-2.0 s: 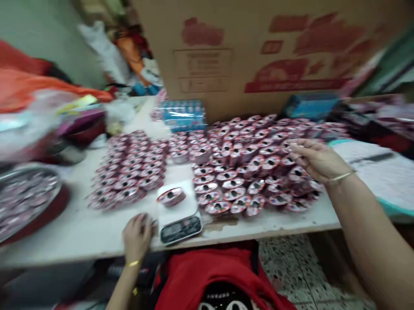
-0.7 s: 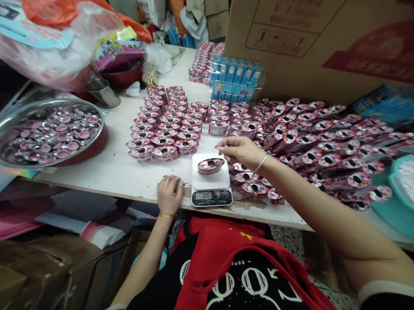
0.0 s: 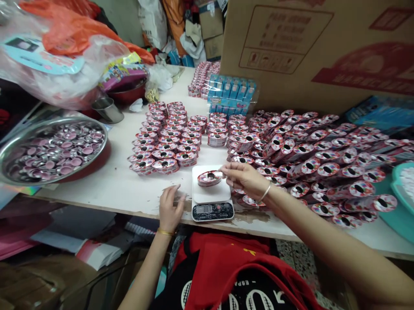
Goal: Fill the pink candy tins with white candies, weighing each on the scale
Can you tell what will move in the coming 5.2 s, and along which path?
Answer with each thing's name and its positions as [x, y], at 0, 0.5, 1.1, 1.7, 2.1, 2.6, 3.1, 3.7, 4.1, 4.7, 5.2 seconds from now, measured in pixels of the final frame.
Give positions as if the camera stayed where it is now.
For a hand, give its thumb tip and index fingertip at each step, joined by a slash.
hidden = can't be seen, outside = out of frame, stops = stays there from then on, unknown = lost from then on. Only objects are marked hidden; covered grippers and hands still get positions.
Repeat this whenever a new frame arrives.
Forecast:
pink oval candy tin: [210, 178] [211, 177] [214, 176] [214, 177] [214, 177] [214, 177] [179, 176] [199, 128] hidden hidden hidden
pink oval candy tin: [217, 139] [217, 139] [217, 139] [217, 139] [217, 139] [217, 139] [217, 139] [217, 139] [218, 146] [213, 176] [213, 176]
handful of white candies: [223, 175] [220, 202] [236, 211] [242, 215] [241, 214] [240, 214] [235, 216] [235, 210] [249, 211] [248, 216] [250, 198]
left hand: [184, 194]/[181, 185] [210, 181]/[207, 178] [195, 173]/[195, 163] [211, 179]/[207, 160] [200, 169]/[200, 159] [206, 172]/[207, 162] [183, 181]/[185, 169] [210, 145]/[213, 137] [218, 147]/[218, 148] [198, 180]/[199, 168] [198, 184]/[201, 171]
right hand: [221, 170]/[222, 172] [219, 185]/[216, 192] [235, 198]/[230, 200] [240, 200]/[235, 200] [240, 202]/[234, 199] [239, 203]/[233, 199] [231, 205]/[225, 204] [231, 201]/[226, 202] [246, 205]/[241, 203] [243, 217]/[238, 213] [244, 197]/[240, 194]

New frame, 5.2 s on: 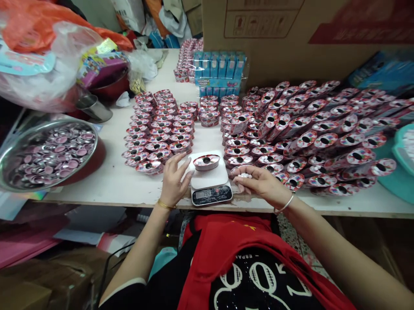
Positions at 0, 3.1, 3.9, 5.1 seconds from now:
pink oval candy tin: [206, 162] [206, 162] [206, 162] [187, 83]
handful of white candies: [243, 178] hidden [229, 154] [271, 169]
left hand: [192, 172]/[193, 159] [183, 182]/[181, 177] [181, 183]/[180, 178] [185, 90]/[185, 78]
right hand: [235, 178]/[233, 176] [294, 125]/[288, 124] [224, 144]/[222, 144] [271, 157]/[263, 160]

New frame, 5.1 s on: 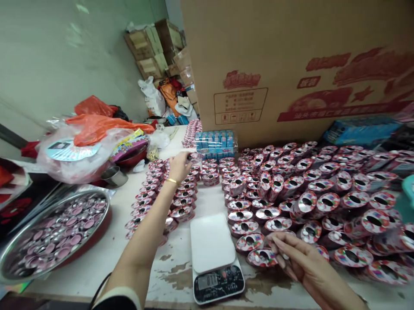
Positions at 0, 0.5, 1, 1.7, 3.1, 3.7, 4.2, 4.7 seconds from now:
pink oval candy tin: [210, 178] [210, 178] [213, 189] [212, 234] stops
handful of white candies: [279, 255] [292, 246] [266, 259] [252, 276] hidden hidden [341, 195] [285, 209]
left hand: [191, 163]/[191, 155] [196, 164]/[198, 160] [212, 192]/[211, 192] [184, 256]/[184, 249] unknown
right hand: [275, 239]/[269, 238] [289, 233]/[283, 231] [265, 259]/[257, 256] [244, 273]/[245, 273] outside outside [333, 189]/[330, 187] [210, 235]/[208, 233]

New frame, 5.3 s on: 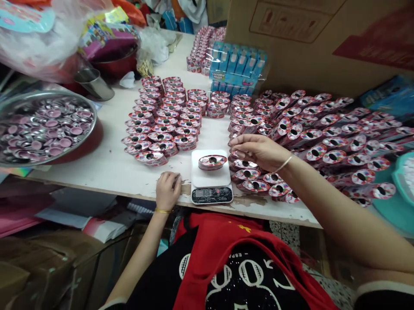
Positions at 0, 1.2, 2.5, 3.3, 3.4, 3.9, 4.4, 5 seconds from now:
pink oval candy tin: [212, 162] [214, 161] [217, 161] [217, 116] stops
pink oval candy tin: hidden hidden hidden hidden hidden [214, 101] [218, 97] [212, 162]
handful of white candies: [237, 152] [230, 188] [286, 185] [293, 184] [294, 184] [294, 181] [298, 188] [267, 202]
left hand: [180, 178]/[180, 174] [207, 158]/[205, 160] [203, 151]/[202, 139] [216, 122]/[218, 113] [215, 118]/[217, 111] [221, 106]/[218, 104] [223, 104]/[218, 103] [203, 162]/[201, 149]
right hand: [233, 148]/[233, 145] [225, 176]/[221, 182] [284, 173]/[280, 170] [295, 169]/[283, 167] [298, 169]/[286, 168] [297, 167]/[285, 167] [299, 173]/[288, 173] [262, 192]/[253, 190]

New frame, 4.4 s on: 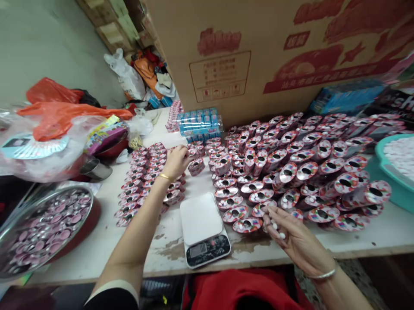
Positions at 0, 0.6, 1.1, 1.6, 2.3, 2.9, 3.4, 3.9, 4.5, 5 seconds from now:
pink oval candy tin: [190, 152] [198, 213] [199, 214] [198, 215] [196, 215] [197, 176] stops
pink oval candy tin: hidden hidden hidden hidden hidden hidden [195, 149] [196, 198] [197, 215] [197, 215]
handful of white candies: [276, 227] [250, 255] [235, 244] [222, 239] [207, 233] [228, 236] [236, 225] [239, 243] [238, 263] [209, 224]
left hand: [193, 159]/[190, 159] [185, 220]/[181, 207] [175, 236]/[176, 228] [193, 230]/[193, 216] [197, 223]/[196, 216] [201, 178]/[200, 173] [195, 151]/[196, 149] [192, 199]/[192, 196] [173, 233]/[173, 228] [173, 241]/[173, 235]
right hand: [269, 211]/[264, 210] [239, 245]/[236, 242] [227, 240]/[228, 236] [198, 213]/[198, 214] [201, 214]/[201, 226] [222, 218]/[219, 226] [230, 209]/[226, 218] [229, 232]/[233, 243] [229, 257]/[232, 260] [199, 224]/[204, 224]

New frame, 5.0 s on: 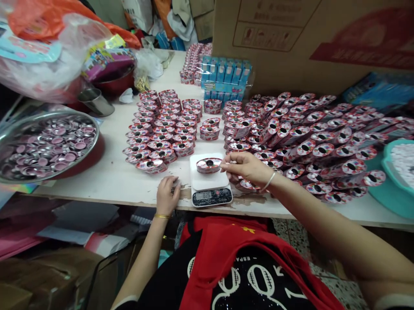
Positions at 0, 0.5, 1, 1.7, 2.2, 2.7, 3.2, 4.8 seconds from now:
pink oval candy tin: [209, 165] [209, 165] [209, 165] [209, 165] [212, 162] [211, 101] [212, 110] [217, 114]
handful of white candies: [228, 169] [230, 162] [233, 155] [227, 169] [222, 179] [251, 180] hidden hidden
left hand: [179, 183]/[179, 179] [178, 183]/[178, 179] [179, 183]/[179, 178] [194, 171]/[192, 164] [213, 164]/[214, 154] [212, 111]/[213, 101] [215, 113]/[217, 108] [196, 170]/[194, 161]
right hand: [219, 166]/[221, 169] [210, 162]/[207, 161] [231, 152]/[232, 153] [218, 161]/[217, 162] [226, 163]/[218, 174] [255, 171]/[243, 174] [263, 164]/[252, 170] [221, 166]/[220, 170]

